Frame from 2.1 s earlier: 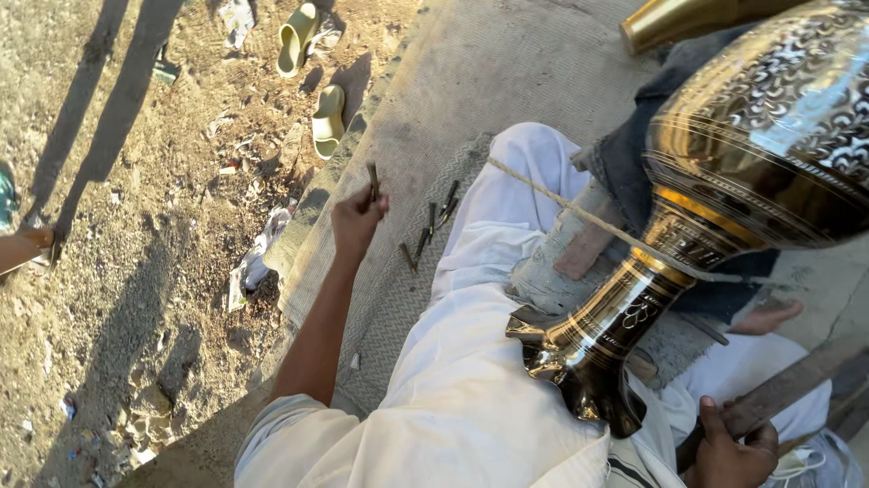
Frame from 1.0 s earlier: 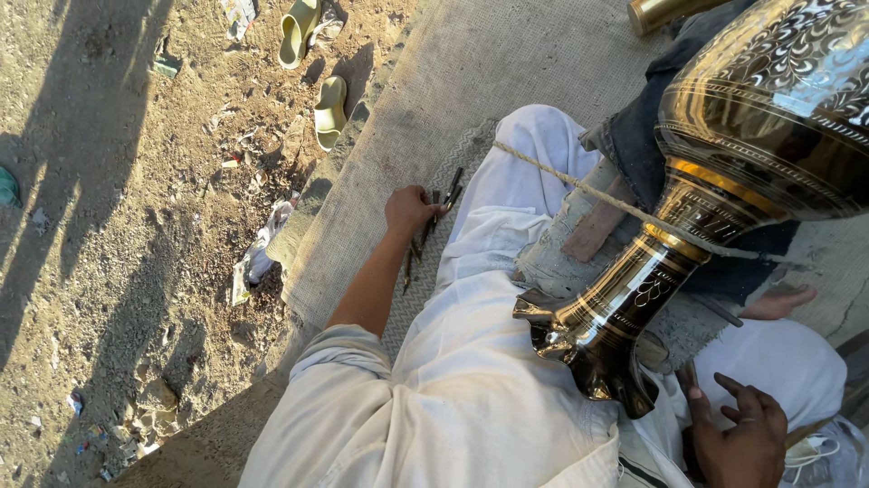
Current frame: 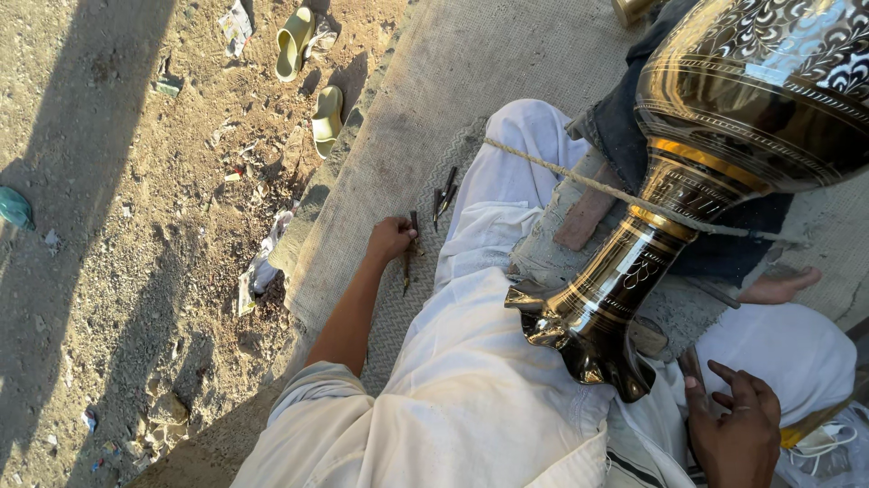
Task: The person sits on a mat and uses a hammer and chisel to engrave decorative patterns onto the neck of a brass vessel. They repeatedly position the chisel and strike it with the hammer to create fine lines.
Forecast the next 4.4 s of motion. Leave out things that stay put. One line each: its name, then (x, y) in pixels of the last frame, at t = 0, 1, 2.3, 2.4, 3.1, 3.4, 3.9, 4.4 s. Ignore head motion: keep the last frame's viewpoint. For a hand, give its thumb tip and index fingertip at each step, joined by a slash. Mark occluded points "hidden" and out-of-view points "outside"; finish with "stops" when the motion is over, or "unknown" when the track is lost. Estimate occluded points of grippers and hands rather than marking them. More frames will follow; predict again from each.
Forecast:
engraved brass vase: (713, 160) (713, 160) (716, 164) (714, 162) (715, 175) (712, 175) stops
dark chisel with brass collar: (414, 228) hidden (716, 308) (715, 307) (693, 354) (680, 367) (697, 331) (703, 324)
left hand: (430, 223)/(420, 216) (649, 422)/(689, 412) (566, 366)/(610, 360) (569, 368)/(611, 360) (559, 375)/(600, 338) (634, 315)/(636, 311) (546, 364)/(586, 329) (573, 370)/(613, 354)
right hand: (689, 381)/(717, 366) (686, 425)/(691, 388) (671, 297)/(702, 293) (673, 300)/(701, 295) (658, 333)/(680, 336) (643, 333)/(666, 345) (664, 310)/(695, 320) (689, 321)/(719, 325)

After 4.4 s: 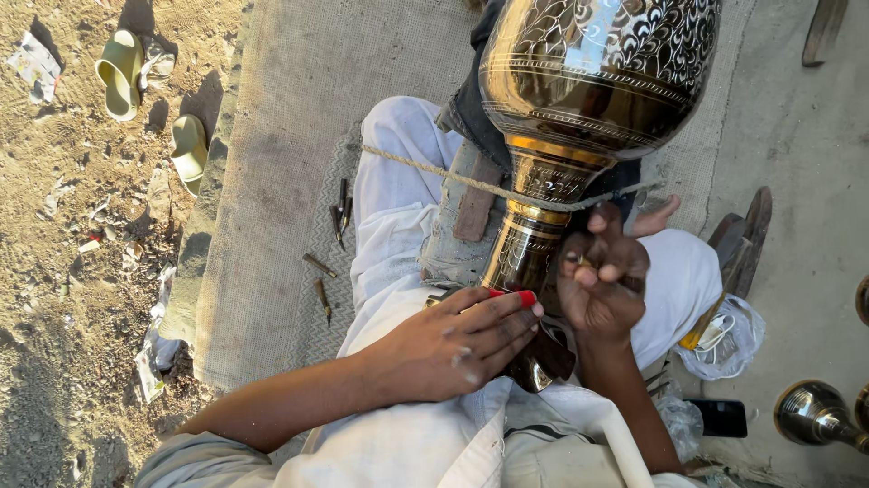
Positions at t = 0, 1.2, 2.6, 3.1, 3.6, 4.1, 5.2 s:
dark chisel with brass collar: (597, 271) (544, 332) (340, 257) stops
dark chisel with silver collar: (342, 195) hidden (322, 174) (440, 231) (519, 248) (592, 264) (583, 276)
left hand: (496, 357)/(527, 330) (513, 337)/(520, 269) (329, 150)/(334, 151) (432, 227)/(446, 210) (537, 308)/(563, 237) (516, 431)/(526, 356) (519, 372)/(543, 359)
right hand: (582, 280)/(605, 276) (535, 322)/(560, 331) (648, 292)/(683, 287) (542, 287)/(564, 251) (542, 318)/(547, 275) (592, 275)/(592, 261) (548, 269)/(577, 269)

